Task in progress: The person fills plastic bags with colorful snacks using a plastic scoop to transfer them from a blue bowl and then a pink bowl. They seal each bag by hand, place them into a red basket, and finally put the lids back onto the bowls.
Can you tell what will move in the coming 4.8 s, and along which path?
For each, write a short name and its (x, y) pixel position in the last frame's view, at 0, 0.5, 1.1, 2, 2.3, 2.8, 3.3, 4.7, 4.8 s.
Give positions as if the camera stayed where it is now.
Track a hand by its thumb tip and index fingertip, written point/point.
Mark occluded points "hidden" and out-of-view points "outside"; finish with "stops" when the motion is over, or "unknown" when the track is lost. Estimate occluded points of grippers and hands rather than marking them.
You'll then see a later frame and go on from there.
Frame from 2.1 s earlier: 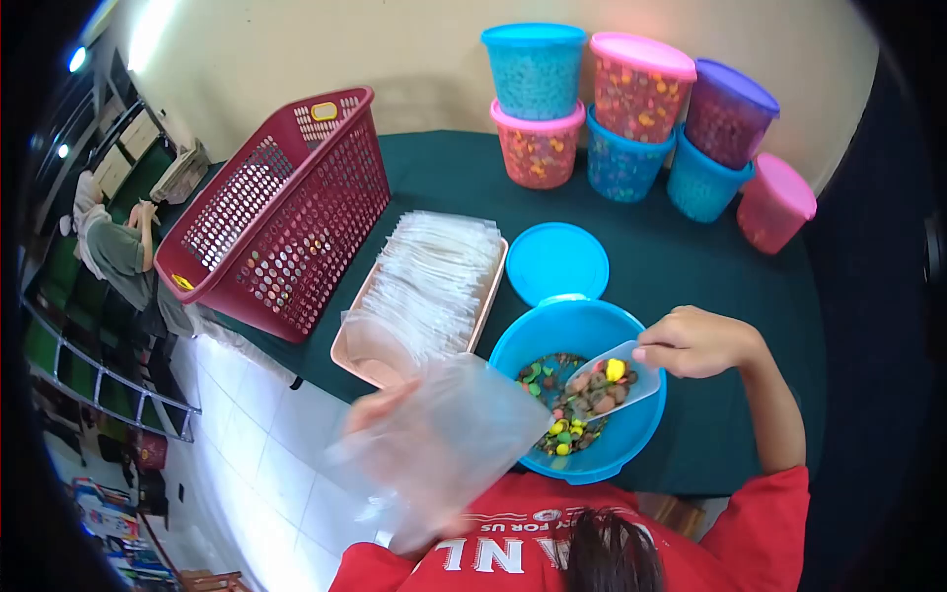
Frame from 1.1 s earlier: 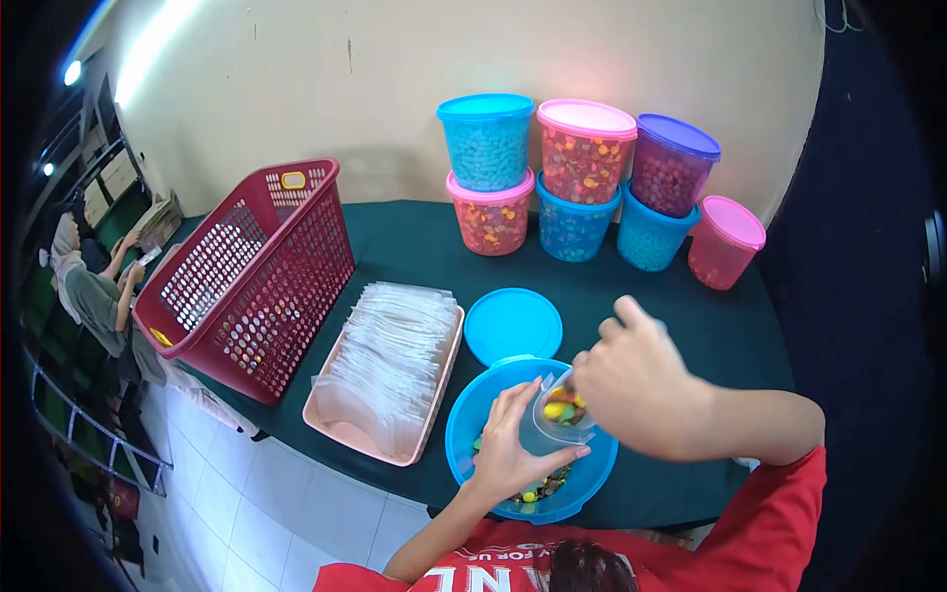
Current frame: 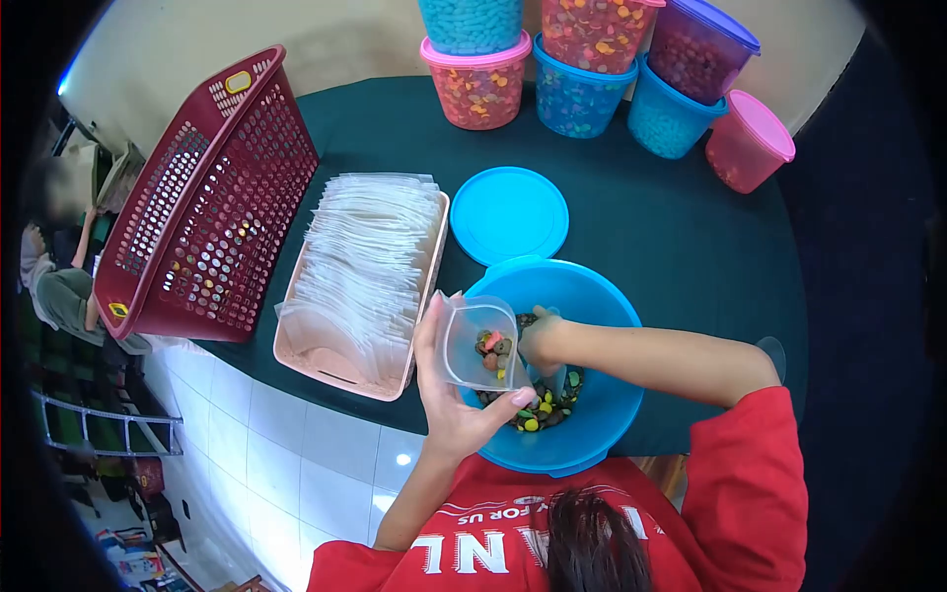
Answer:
clear zip bag: (484, 346) (391, 396) (509, 365) (523, 362) (582, 387) (585, 449) (366, 560) (143, 472) (139, 458)
translucent plastic scoop: (545, 367) (541, 386) (600, 253) hidden hidden hidden (534, 387) stops
left hand: (539, 395)/(444, 299) (298, 425)/(342, 309) (551, 383)/(452, 289) (576, 360)/(466, 279) (552, 366)/(544, 321) (531, 405)/(535, 399) (336, 528)/(344, 525) (143, 479)/(146, 470) (137, 467)/(141, 456)
right hand: (544, 366)/(537, 357) (542, 364)/(544, 359) (667, 215)/(678, 225) (577, 407)/(577, 332) (610, 377)/(590, 332) (621, 377)/(595, 378) (344, 535)/(338, 528) (140, 452)/(144, 457) (134, 432)/(139, 438)

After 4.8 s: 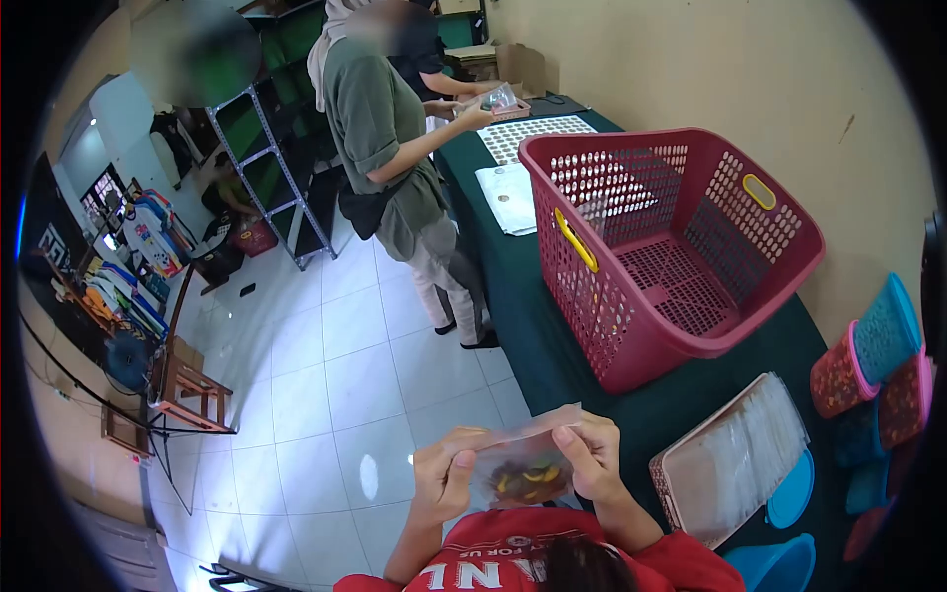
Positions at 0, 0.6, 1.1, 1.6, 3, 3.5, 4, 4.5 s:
clear zip bag: (522, 463) (564, 352) (555, 297) (550, 292) (697, 331) hidden hidden hidden
clear zip bag: hidden hidden hidden hidden (682, 556) outside hidden hidden
left hand: (474, 448)/(493, 438) (549, 350)/(549, 340) (543, 304)/(556, 296) (553, 264)/(560, 283) (626, 562)/(668, 549) outside unknown
right hand: (552, 429)/(531, 429) (577, 350)/(582, 339) (555, 307)/(566, 297) (574, 319)/(589, 298) (691, 586)/(698, 574) outside unknown

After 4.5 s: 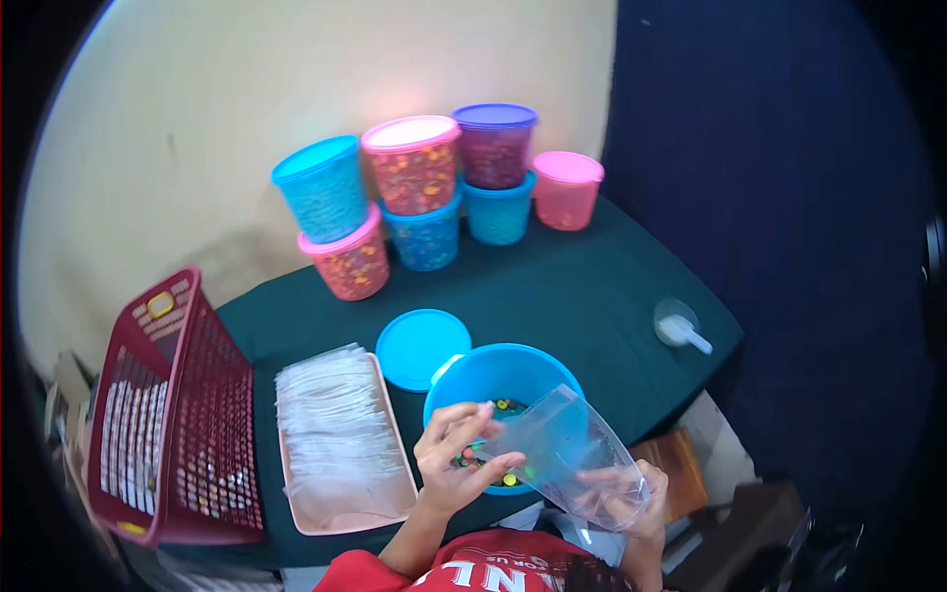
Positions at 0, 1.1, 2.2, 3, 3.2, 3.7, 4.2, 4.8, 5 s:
clear zip bag: (570, 456) (567, 410) (484, 450) (427, 485) (428, 476) (438, 484) (447, 486) (389, 539) (431, 484)
translucent plastic scoop: hidden hidden hidden (497, 432) (505, 432) (463, 417) (528, 451) (518, 425) (538, 384)
left hand: (523, 453)/(494, 414) (536, 453)/(526, 458) (538, 452)/(486, 396) (470, 517)/(398, 457) (468, 513)/(401, 447) (457, 526)/(428, 456) (470, 534)/(430, 456) (323, 589)/(303, 545) (415, 544)/(351, 532)
right hand: (605, 495)/(610, 489) (613, 397)/(603, 391) (517, 413)/(491, 401) (516, 423)/(509, 413) (513, 428)/(499, 419) (491, 411)/(478, 402) (527, 434)/(525, 433) (529, 403)/(524, 409) (549, 361)/(534, 371)

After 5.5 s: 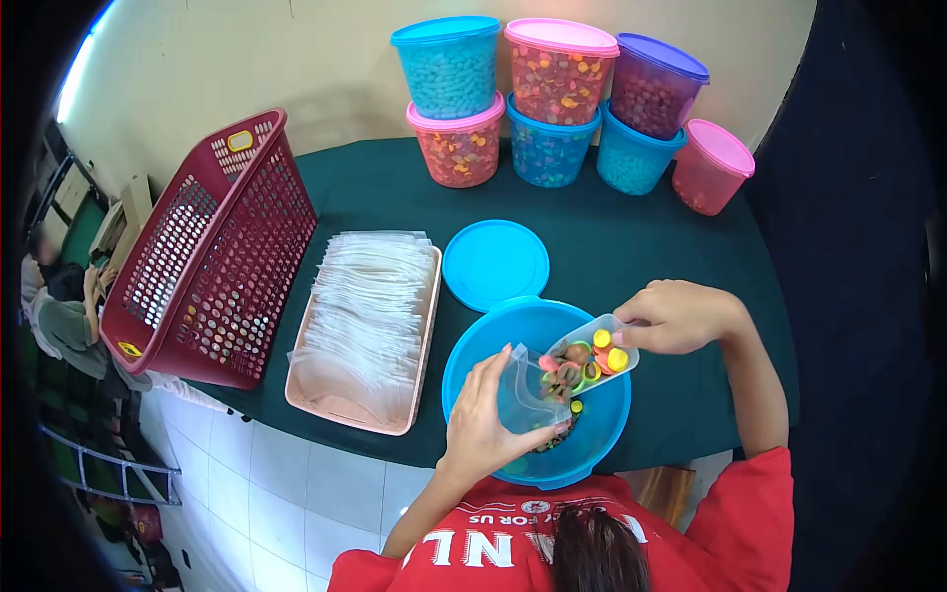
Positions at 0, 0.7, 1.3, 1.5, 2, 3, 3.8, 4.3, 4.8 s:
clear zip bag: (533, 397) (523, 390) (471, 404) (464, 401) (466, 407) (540, 390) (442, 385) (525, 432) (620, 480)
translucent plastic scoop: (589, 357) (557, 351) (538, 378) (540, 385) (527, 426) (580, 339) (562, 392) (549, 403) (535, 415)
left hand: (554, 427)/(511, 348) (541, 413)/(497, 346) (459, 423)/(414, 351) (462, 422)/(420, 349) (439, 432)/(399, 359) (569, 413)/(514, 332) (367, 398)/(402, 342) (500, 467)/(494, 430) (604, 571)/(608, 561)
right hand: (616, 345)/(627, 345) (596, 347)/(607, 346) (548, 370)/(546, 361) (555, 383)/(557, 379) (535, 405)/(529, 404) (606, 318)/(616, 305) (587, 388)/(580, 374) (574, 457)/(556, 426) (644, 508)/(657, 509)

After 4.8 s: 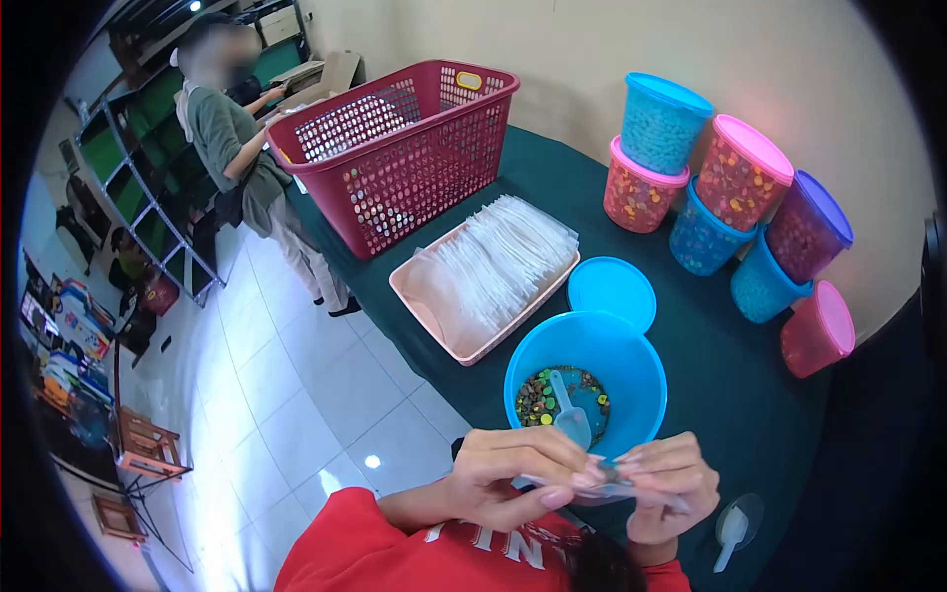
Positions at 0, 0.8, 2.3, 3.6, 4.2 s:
clear zip bag: (604, 485) (411, 470) (312, 281) (349, 172) hidden
left hand: (568, 498)/(585, 477) (349, 462)/(353, 455) (210, 239)/(230, 229) (338, 284)/(353, 291) (404, 370)/(423, 375)
right hand: (626, 477)/(637, 477) (354, 465)/(352, 446) (299, 208)/(291, 206) (360, 366)/(372, 370) (489, 486)/(499, 479)

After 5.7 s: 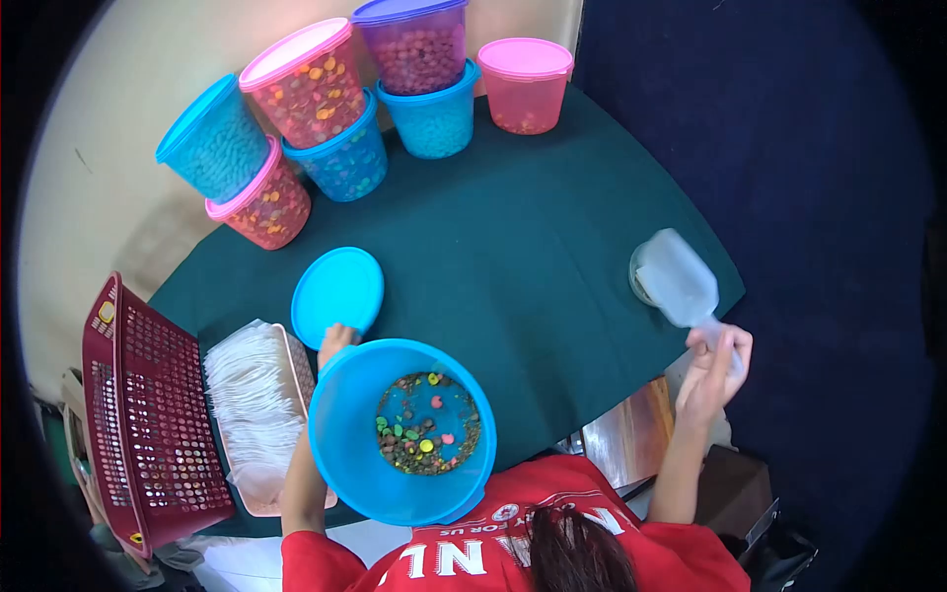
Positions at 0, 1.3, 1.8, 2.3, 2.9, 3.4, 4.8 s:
translucent plastic scoop: (681, 284) (659, 285) stops
large blue plastic bowl: (402, 431) (402, 431) (406, 434) (398, 421) (416, 437) (421, 442) (350, 394)
round blue lid: (337, 297) (396, 436) (393, 436) (385, 423) (405, 437) (412, 441) (347, 388)
left hand: (359, 343)/(356, 329) (459, 531)/(455, 510) (347, 503)/(315, 487) (317, 475)/(302, 451) (324, 480)/(321, 455) (339, 515)/(364, 496) (211, 442)/(207, 410)
right hand: (730, 337)/(722, 335) (498, 376)/(487, 363) (468, 396)/(469, 384) (463, 392)/(465, 374) (492, 428)/(483, 384) (501, 448)/(501, 409) (514, 249)/(501, 224)

